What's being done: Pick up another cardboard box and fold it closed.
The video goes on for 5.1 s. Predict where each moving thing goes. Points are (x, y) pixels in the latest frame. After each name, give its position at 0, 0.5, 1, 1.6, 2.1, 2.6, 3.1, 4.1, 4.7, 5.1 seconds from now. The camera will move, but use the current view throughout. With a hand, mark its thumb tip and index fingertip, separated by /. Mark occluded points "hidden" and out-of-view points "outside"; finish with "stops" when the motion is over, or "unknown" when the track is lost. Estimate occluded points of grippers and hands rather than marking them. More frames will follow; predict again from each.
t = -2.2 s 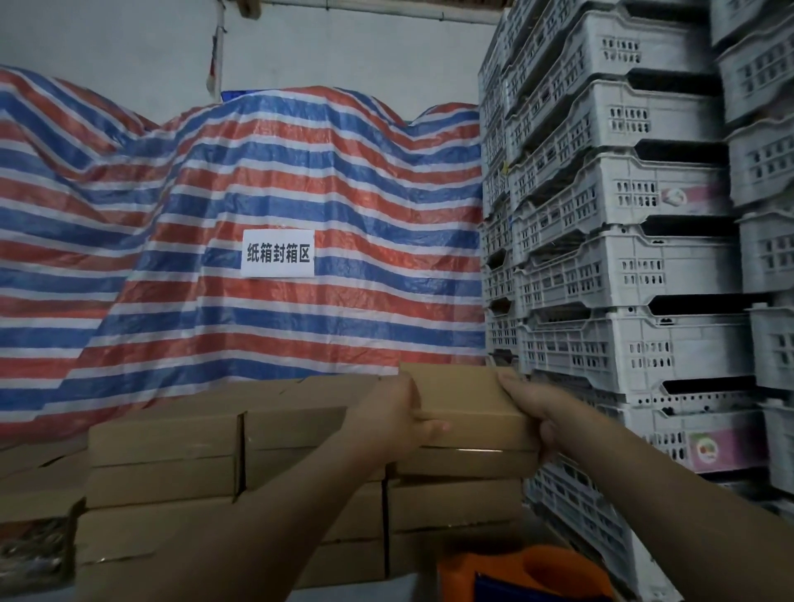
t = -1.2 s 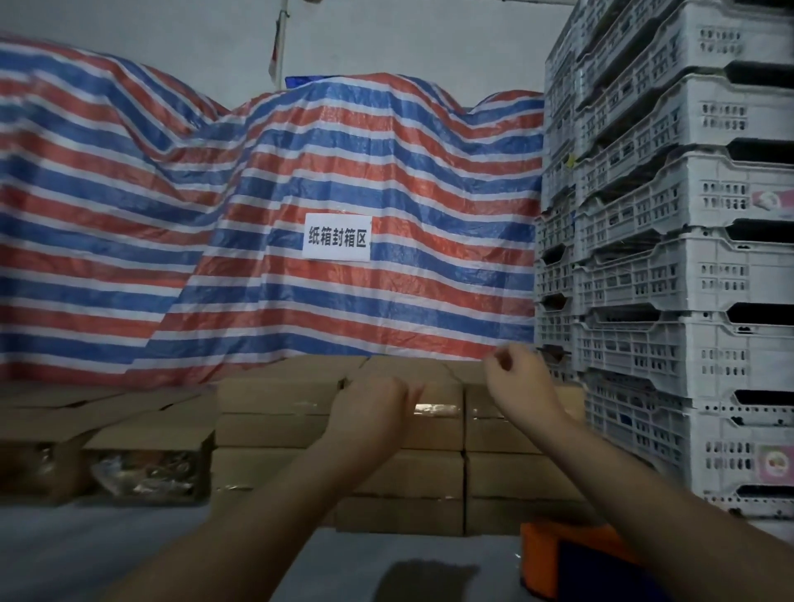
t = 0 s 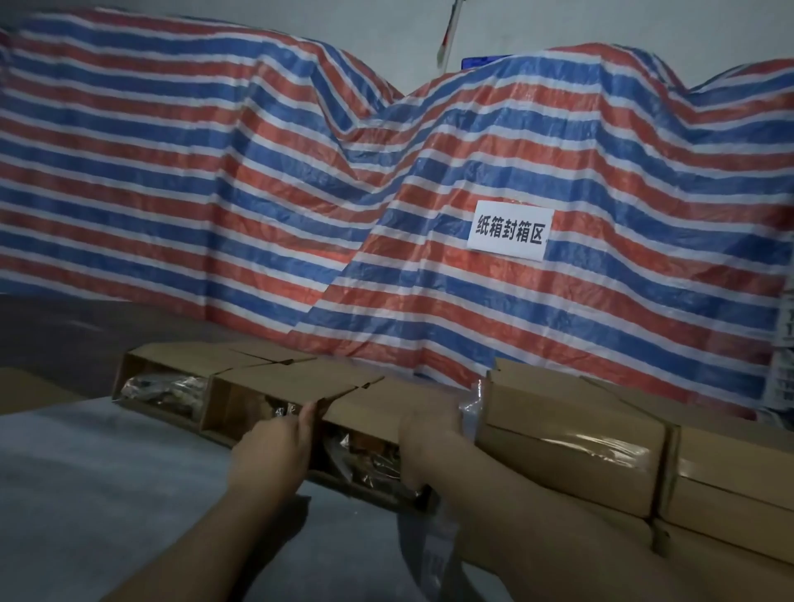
brown cardboard box: (372, 447) (377, 443) (363, 438) (533, 526) outside outside outside outside outside outside
left hand: (311, 405)/(310, 444) (321, 417)/(298, 396) (303, 388)/(319, 395) (513, 360)/(498, 368) (752, 526)/outside (730, 502)/outside (712, 491)/(733, 527) (737, 583)/(734, 546) (761, 537)/(745, 564) (709, 578)/(736, 580)
right hand: (416, 460)/(421, 427) (408, 447)/(412, 439) (417, 410)/(416, 423) (646, 426)/(626, 422) outside outside outside outside outside outside

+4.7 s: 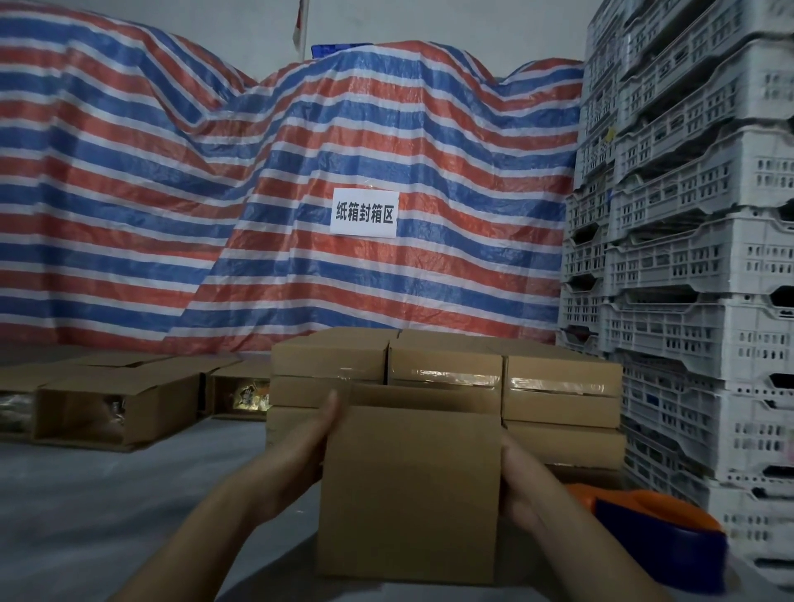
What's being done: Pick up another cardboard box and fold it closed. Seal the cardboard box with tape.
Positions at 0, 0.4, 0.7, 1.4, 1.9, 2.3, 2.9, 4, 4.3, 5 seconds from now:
brown cardboard box: (411, 488) (410, 495) (411, 498) (410, 500) (407, 503) (405, 508) (411, 506) stops
orange and blue tape dispenser: (651, 535) (651, 535) (651, 535) (651, 535) (651, 535) (611, 528) (605, 502) (435, 386) (446, 383) (457, 400)
left hand: (337, 392)/(367, 412) (350, 425)/(369, 423) (355, 427)/(345, 381) (365, 412)/(372, 429) (457, 461)/(446, 423) (458, 462)/(448, 421) (431, 391)/(435, 411) (369, 367)/(382, 372) (365, 385)/(379, 388) (329, 389)/(329, 408)
right hand: (463, 428)/(447, 437) (478, 408)/(452, 428) (460, 438)/(464, 406) (463, 432)/(451, 433) (470, 422)/(455, 418) (579, 497)/(620, 494) (581, 478)/(634, 510) (403, 317)/(413, 352) (408, 317)/(421, 356) (397, 350)/(428, 372)

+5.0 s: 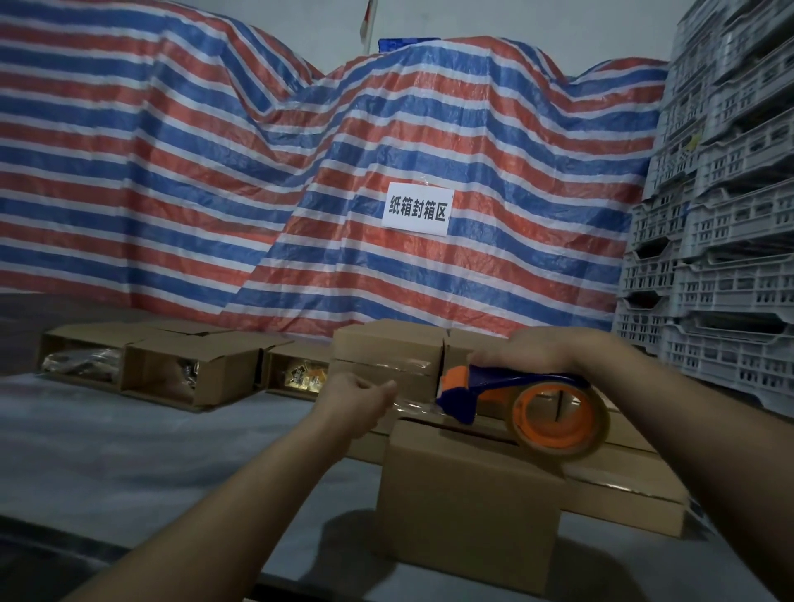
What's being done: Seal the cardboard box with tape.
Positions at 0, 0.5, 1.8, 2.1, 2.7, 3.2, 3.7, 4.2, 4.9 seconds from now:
orange and blue tape dispenser: (527, 406) (509, 411) (523, 408) (622, 427) (632, 452) (711, 459) (660, 469) (660, 524) (689, 553)
left hand: (393, 378)/(390, 397) (386, 413)/(381, 430) (464, 464)/(443, 414) (465, 463)/(434, 416) (555, 499)/(521, 430) (548, 491)/(520, 442) (555, 510)/(537, 441) (555, 507)/(537, 435) (553, 512)/(538, 443)
right hand: (462, 349)/(490, 374) (445, 365)/(471, 381) (455, 362)/(491, 381) (532, 375)/(577, 402) (541, 392)/(563, 410) (617, 394)/(642, 424) (564, 429)/(610, 426) (609, 486)/(675, 513) (605, 438)/(639, 484)

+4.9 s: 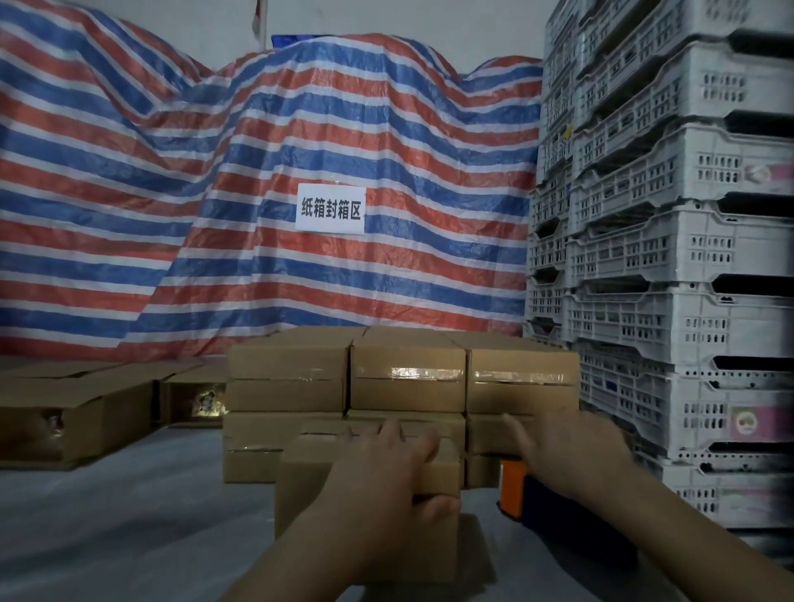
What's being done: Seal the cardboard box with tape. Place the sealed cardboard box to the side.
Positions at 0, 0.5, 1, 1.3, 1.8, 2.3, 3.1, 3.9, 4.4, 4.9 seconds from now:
brown cardboard box: (368, 503) (368, 501) (369, 501) (370, 495) (371, 479) (344, 227) (323, 312) stops
brown cardboard box: (62, 420) (62, 420) (62, 420) (62, 420) (62, 420) (62, 420) (62, 420) (62, 420) (53, 406) (53, 419)
orange and blue tape dispenser: (561, 509) (586, 510) stops
left hand: (454, 496)/(439, 429) (454, 494)/(437, 431) (458, 493)/(435, 410) (338, 397)/(318, 358) (316, 447)/(310, 424) (300, 175)/(292, 201) (295, 272)/(295, 298) (114, 267)/(109, 299) outside (10, 419)/outside
right hand: (499, 411)/(534, 448) (452, 366)/(431, 382) (450, 429)/(428, 450) (483, 415)/(467, 416) (395, 501)/(439, 415) (377, 212)/(395, 219) (353, 270)/(364, 310) (191, 241)/(204, 256) (57, 356)/(87, 366) (64, 418)/(71, 407)

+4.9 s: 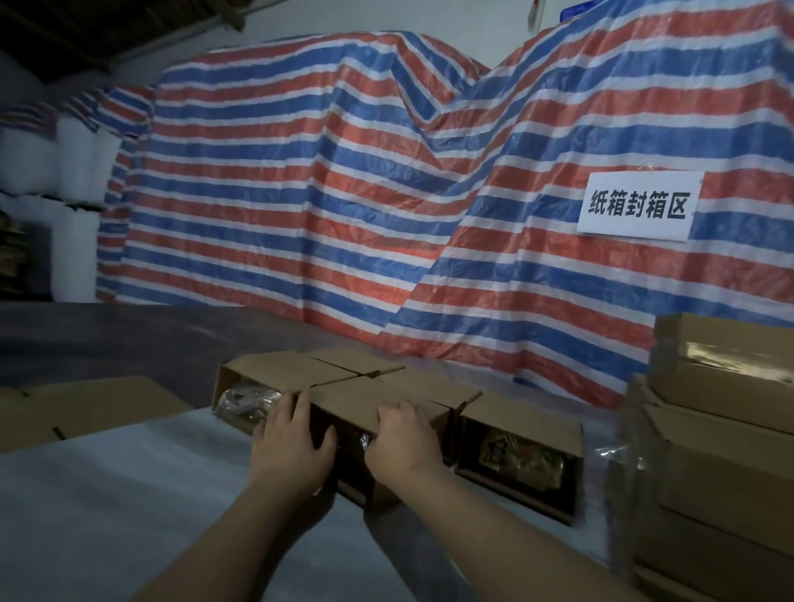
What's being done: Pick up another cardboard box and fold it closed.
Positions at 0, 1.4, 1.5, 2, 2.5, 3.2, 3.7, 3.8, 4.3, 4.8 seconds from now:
left hand: (331, 421)/(302, 383) outside unknown
right hand: (375, 439)/(380, 425) outside outside unknown

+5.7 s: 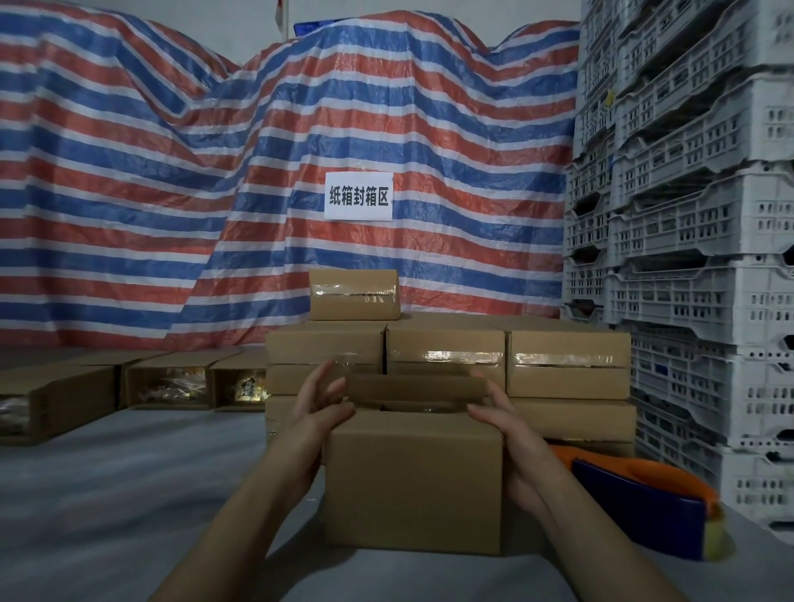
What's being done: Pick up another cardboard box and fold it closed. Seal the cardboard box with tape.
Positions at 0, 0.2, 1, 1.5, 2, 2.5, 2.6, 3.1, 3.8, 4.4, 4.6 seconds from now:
orange and blue tape dispenser: (641, 501) (641, 501) (641, 501) (625, 492) (600, 478) (443, 353) (426, 357) (414, 364) (449, 370) (425, 380) (422, 384)
left hand: (353, 403)/(338, 355) (347, 401)/(362, 387) (450, 420)/(435, 393) (451, 419)/(435, 393) (428, 382)/(428, 391) (364, 328)/(407, 378) (354, 327)/(397, 374) (374, 336)/(384, 348) (335, 381)/(339, 370) (304, 406)/(306, 421) (318, 428)/(319, 432)
right hand: (463, 407)/(463, 372) (464, 405)/(455, 372) (464, 398)/(450, 403) (555, 449)/(593, 445) (572, 443)/(621, 456) (431, 287)/(436, 320) (412, 293)/(419, 326) (398, 304)/(413, 334) (417, 315)/(440, 345) (390, 338)/(414, 359) (388, 342)/(413, 362)

